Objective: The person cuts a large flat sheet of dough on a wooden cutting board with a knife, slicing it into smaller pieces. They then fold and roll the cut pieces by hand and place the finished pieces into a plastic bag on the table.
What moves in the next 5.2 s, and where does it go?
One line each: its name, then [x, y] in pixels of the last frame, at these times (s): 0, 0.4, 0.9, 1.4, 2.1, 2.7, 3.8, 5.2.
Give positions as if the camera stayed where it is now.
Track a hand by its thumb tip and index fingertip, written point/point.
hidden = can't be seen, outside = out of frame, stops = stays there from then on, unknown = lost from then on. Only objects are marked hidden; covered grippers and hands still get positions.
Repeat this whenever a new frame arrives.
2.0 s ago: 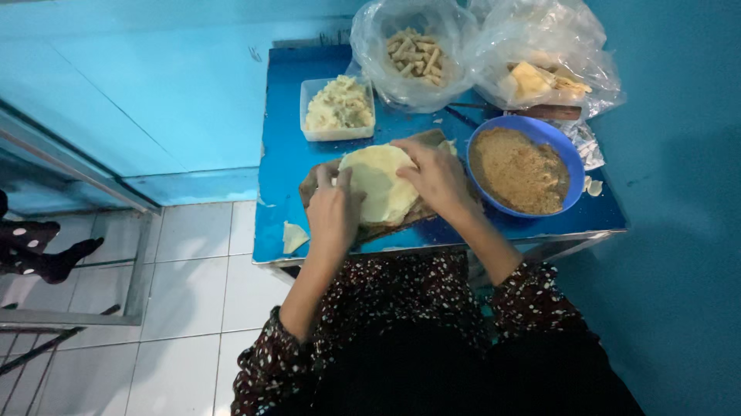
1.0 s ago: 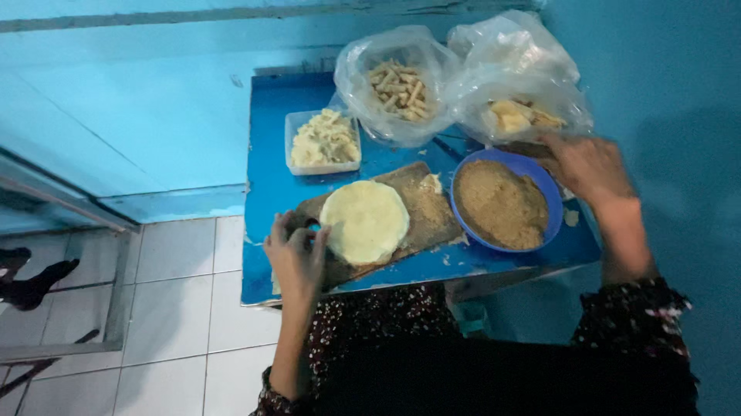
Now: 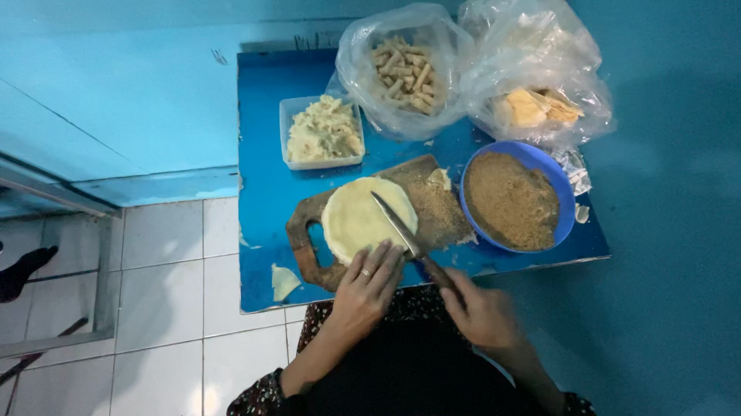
knife with wooden handle: [415, 247] [406, 237] [385, 238] [384, 236] [383, 233] [384, 230] [383, 232] [383, 236]
left hand: [391, 283]/[402, 258] [356, 256]/[348, 243] [352, 250]/[341, 235] [333, 236]/[330, 213] [334, 231]/[386, 186] [333, 231]/[385, 187] [336, 228]/[391, 197] [358, 198]/[358, 201]
right hand: [446, 295]/[443, 267] [424, 281]/[424, 245] [398, 278]/[396, 244] [398, 283]/[395, 249] [400, 283]/[400, 244] [401, 282]/[401, 243] [418, 283]/[394, 244] [409, 279]/[386, 239]

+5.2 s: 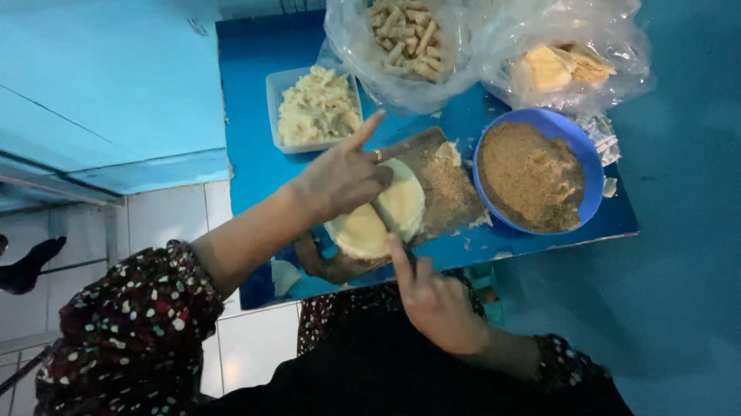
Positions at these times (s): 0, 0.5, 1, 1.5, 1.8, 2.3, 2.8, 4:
stack of pale dough sheets: [375, 211] [381, 219] [383, 218] [383, 224] [382, 222] [382, 221] [385, 226] [381, 218]
knife with wooden handle: [388, 228] [385, 228] [404, 251] [408, 260] [407, 257] [402, 253] [428, 254] [412, 259]
left hand: [358, 187]/[359, 190] [364, 193]/[362, 196] [362, 191]/[371, 194] [359, 197]/[366, 195] [366, 190]/[366, 199] [366, 195]/[366, 201] [364, 198]/[366, 208] [355, 198]/[378, 201]
right hand: [418, 275]/[391, 233] [411, 273]/[394, 230] [440, 302]/[414, 265] [453, 310]/[423, 273] [447, 308]/[418, 268] [448, 306]/[418, 268] [461, 297]/[449, 254] [462, 317]/[427, 281]

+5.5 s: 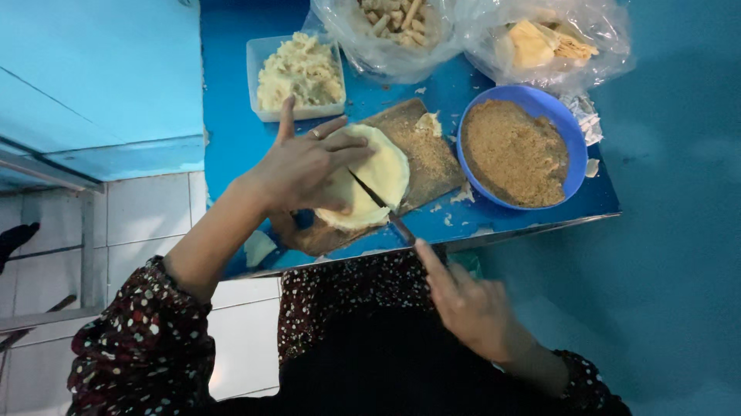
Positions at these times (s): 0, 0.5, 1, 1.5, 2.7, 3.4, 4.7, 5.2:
stack of pale dough sheets: [362, 179] [368, 176] [368, 176] [369, 180] [352, 169] [358, 169] stops
knife with wooden handle: [390, 214] [397, 225] [395, 222] [393, 221] [367, 186] [364, 179] [524, 70] [521, 80]
left hand: [342, 215]/[369, 152] [362, 213]/[363, 149] [361, 213]/[365, 145] [365, 219]/[384, 124] [364, 212]/[302, 107] [316, 188]/[342, 135] [326, 178]/[309, 139] [330, 182]/[317, 145]
right hand: [430, 282]/[419, 240] [456, 280]/[417, 245] [443, 286]/[412, 246] [446, 279]/[415, 242] [398, 231]/[381, 191] [402, 221]/[366, 178] [550, 97]/[533, 59] [382, 161]/[374, 128]

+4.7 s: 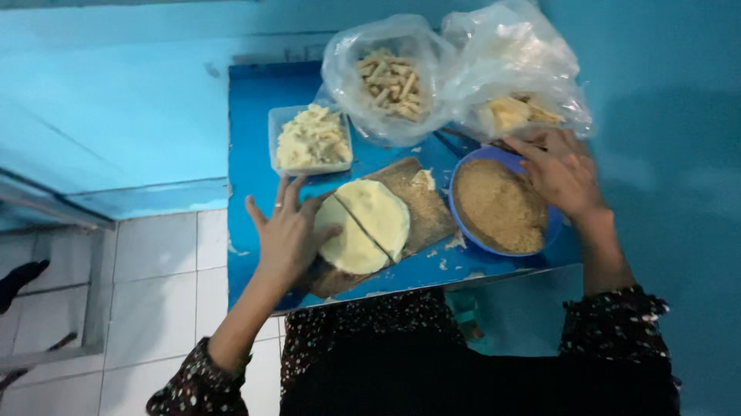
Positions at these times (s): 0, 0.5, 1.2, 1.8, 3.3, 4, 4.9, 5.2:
stack of pale dough sheets: [362, 226] [364, 227] [351, 231] [357, 240] [376, 222] [380, 225] [357, 229] [362, 226]
left hand: [336, 230]/[322, 197] [339, 232]/[329, 202] [320, 253]/[309, 195] [335, 242]/[331, 172] [365, 206]/[350, 183] [369, 204]/[363, 164] [341, 245]/[308, 203] [347, 248]/[333, 210]
right hand: [522, 165]/[506, 136] [384, 217]/[377, 189] [367, 221]/[355, 182] [383, 276]/[376, 176] [384, 246]/[396, 220] [386, 252]/[401, 217] [383, 214]/[382, 180] [391, 216]/[394, 186]

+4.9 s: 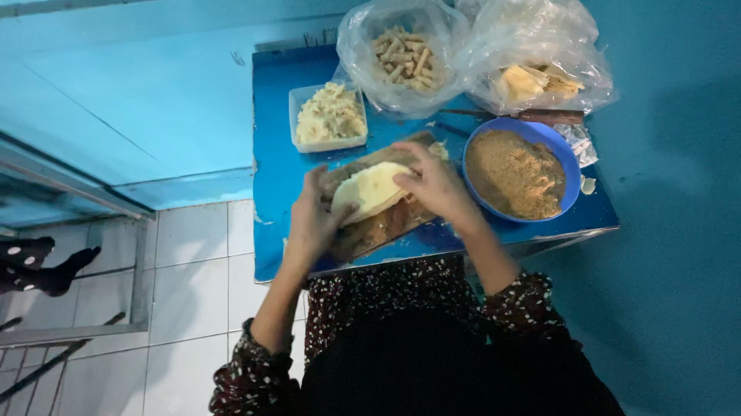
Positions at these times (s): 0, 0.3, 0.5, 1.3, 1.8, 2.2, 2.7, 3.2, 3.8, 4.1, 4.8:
stack of pale dough sheets: [370, 191] [375, 188] [384, 184] [396, 185] [378, 184] [375, 182] [366, 186] [370, 184] [369, 185] [369, 181] [368, 176]
knife with wooden handle: [515, 114] [515, 114] [515, 114] [517, 113] [538, 150] [417, 159] [382, 155] [405, 154] [397, 161] [415, 201] [394, 215]
left hand: [355, 206]/[324, 167] [361, 209]/[347, 173] [360, 210]/[370, 180] [370, 220]/[384, 197] [353, 225]/[345, 201] [348, 223]/[343, 206] [344, 222]/[340, 205] [345, 224]/[337, 208] [341, 222]/[339, 207] stops
right hand: [394, 176]/[393, 144] [402, 178]/[405, 148] [421, 176]/[423, 154] [568, 110]/[561, 80] [562, 176]/[564, 147] [419, 182]/[422, 155] [388, 174]/[408, 164] [400, 191]/[414, 155] [401, 181]/[416, 167] [420, 208]/[421, 193] [406, 237]/[403, 205]

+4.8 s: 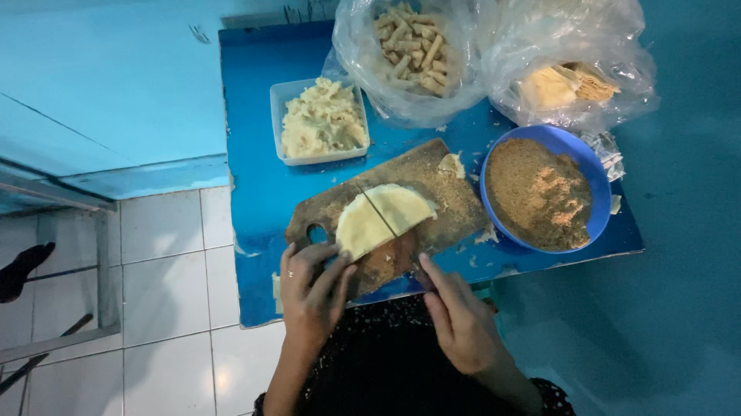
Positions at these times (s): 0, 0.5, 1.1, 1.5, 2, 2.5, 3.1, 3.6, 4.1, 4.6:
stack of pale dough sheets: [382, 218] [380, 217] [388, 218] [390, 219] [390, 221] [389, 220] [388, 219] [390, 219] [396, 228] [395, 228]
left hand: [351, 270]/[344, 256] [346, 269]/[339, 253] [362, 229]/[397, 197] [367, 236]/[395, 199] [373, 221]/[381, 209] [367, 230]/[393, 204] [361, 240]/[398, 204] [360, 236]/[396, 202] [367, 244]/[400, 210] [367, 242]/[400, 214]
right hand: [429, 294]/[426, 254] [416, 297]/[412, 258] [419, 300]/[417, 259] [421, 298]/[419, 256] [425, 298]/[424, 258] [417, 303]/[416, 261] [415, 303]/[412, 264] [421, 293]/[408, 256] [433, 300]/[415, 261] [435, 303]/[426, 269]

